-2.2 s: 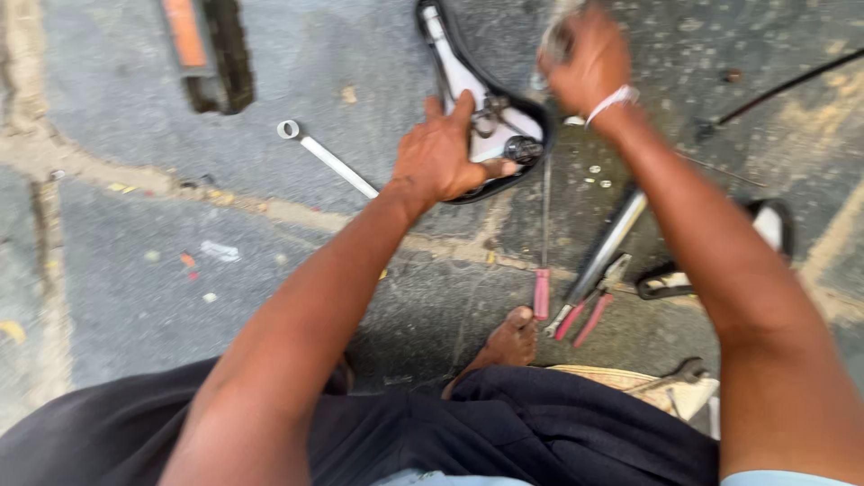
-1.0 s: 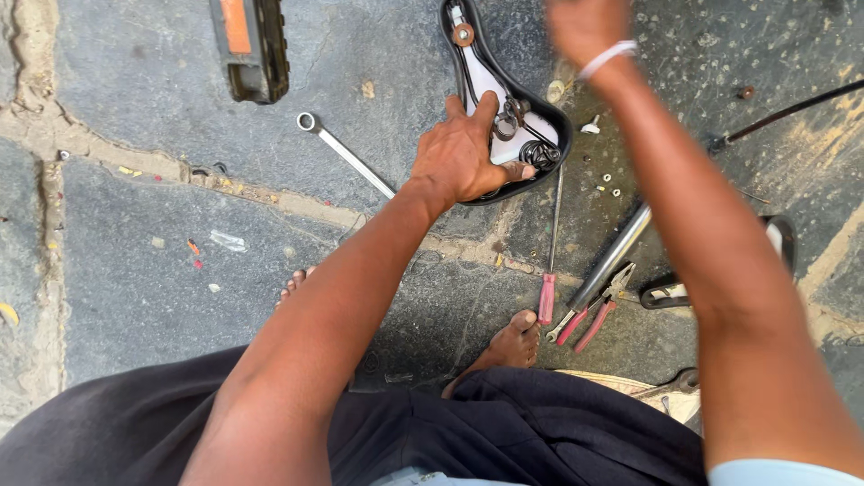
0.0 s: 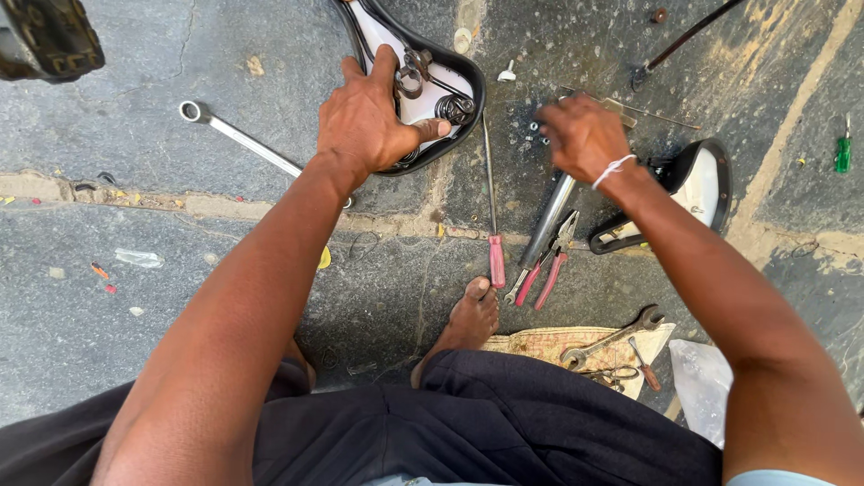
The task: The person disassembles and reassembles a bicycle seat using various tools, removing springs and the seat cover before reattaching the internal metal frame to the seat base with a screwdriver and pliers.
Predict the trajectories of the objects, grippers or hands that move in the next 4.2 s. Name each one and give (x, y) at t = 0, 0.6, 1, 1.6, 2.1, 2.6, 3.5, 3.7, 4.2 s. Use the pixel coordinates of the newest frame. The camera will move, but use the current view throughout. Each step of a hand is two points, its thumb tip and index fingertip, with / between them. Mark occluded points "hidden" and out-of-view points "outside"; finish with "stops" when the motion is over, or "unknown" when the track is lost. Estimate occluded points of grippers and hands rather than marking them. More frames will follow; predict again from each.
black bicycle seat with springs: (410, 84) (414, 69) (412, 67) (412, 65) (412, 64) (411, 64) (418, 68) (417, 76) (377, 75)
small steel nut: (533, 127) outside outside outside outside outside hidden hidden (297, 13)
left hand: (450, 134)/(389, 63) (453, 132)/(396, 56) (451, 130)/(398, 63) (452, 131)/(400, 59) (452, 130)/(400, 60) (451, 129)/(400, 60) (454, 128)/(399, 54) (455, 126)/(390, 38) (431, 109)/(354, 64)
right hand: (553, 123)/(546, 117) outside outside outside outside outside outside (404, 4)/outside (523, 167)/(530, 162)

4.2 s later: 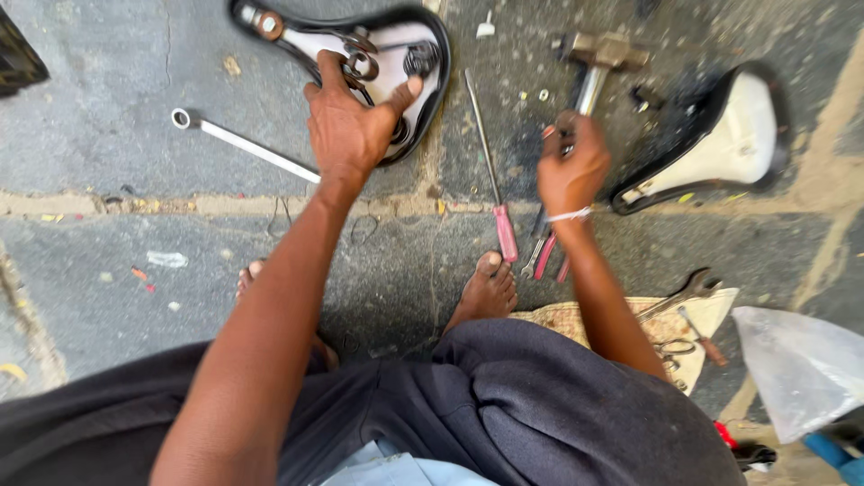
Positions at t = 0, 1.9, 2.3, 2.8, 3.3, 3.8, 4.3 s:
flat silver washer: hidden hidden (428, 128) (446, 86) (434, 89) (433, 91) hidden
left hand: (421, 88)/(342, 62) (421, 70)/(350, 63) (412, 72)/(336, 50) (407, 79)/(339, 58) (409, 74)/(339, 53) stops

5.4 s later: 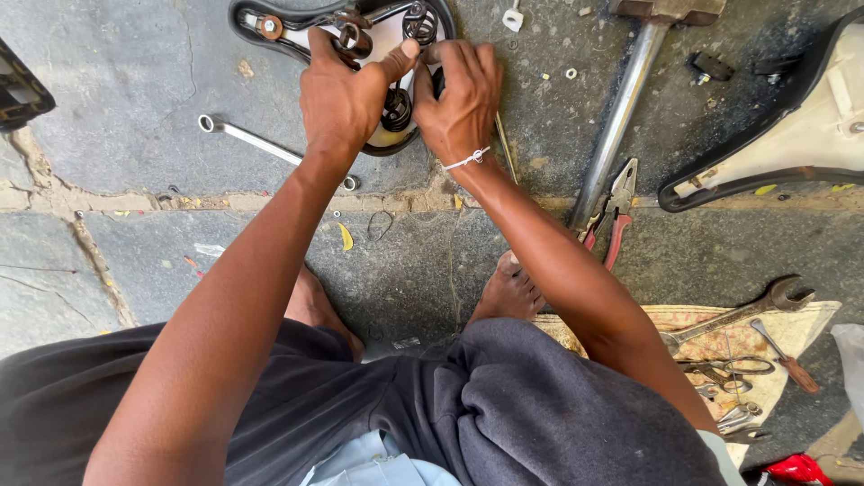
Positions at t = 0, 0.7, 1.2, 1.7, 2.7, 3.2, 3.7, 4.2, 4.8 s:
thin metal spoke: hidden hidden hidden hidden (666, 83) (589, 65) (566, 53) (557, 69) (550, 72)
right hand: (427, 66)/(435, 65) (426, 59)/outside (518, 65)/(528, 44) outside (622, 63)/(628, 61) (517, 52)/(531, 53) (488, 45)/(496, 49) (485, 53)/(495, 57) (478, 52)/(485, 56)

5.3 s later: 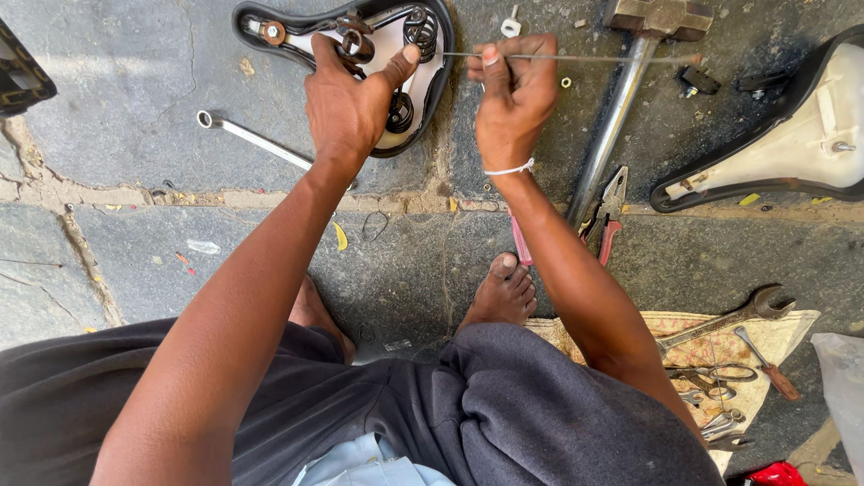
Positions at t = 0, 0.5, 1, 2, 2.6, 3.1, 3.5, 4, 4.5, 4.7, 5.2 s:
thin metal spoke: (570, 58) (549, 22) (552, 99) (555, 94) (568, 53) (565, 71) (568, 66) (547, 106) (471, 165) (475, 165) (606, 148)
right hand: (491, 44)/(500, 49) (501, 22)/(511, 26) (489, 72)/(496, 77) (502, 71)/(513, 71) (505, 43)/(516, 41) (501, 56)/(511, 61) (501, 55)/(511, 62) (486, 81)/(494, 92) (453, 122)/(450, 132) (455, 122)/(451, 126) (567, 124)/(578, 117)

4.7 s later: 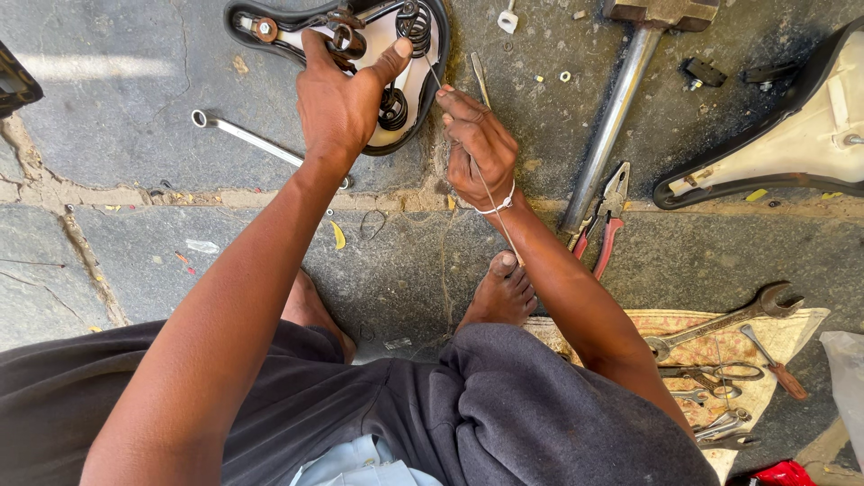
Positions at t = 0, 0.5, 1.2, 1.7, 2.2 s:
thin metal spoke: (473, 162) (606, 144) (690, 107) (679, 140) (708, 114)
right hand: (452, 118)/(448, 122) (566, 119)/(578, 112) (604, 87)/(615, 89) (616, 100)/(624, 104) (616, 82)/(626, 84)

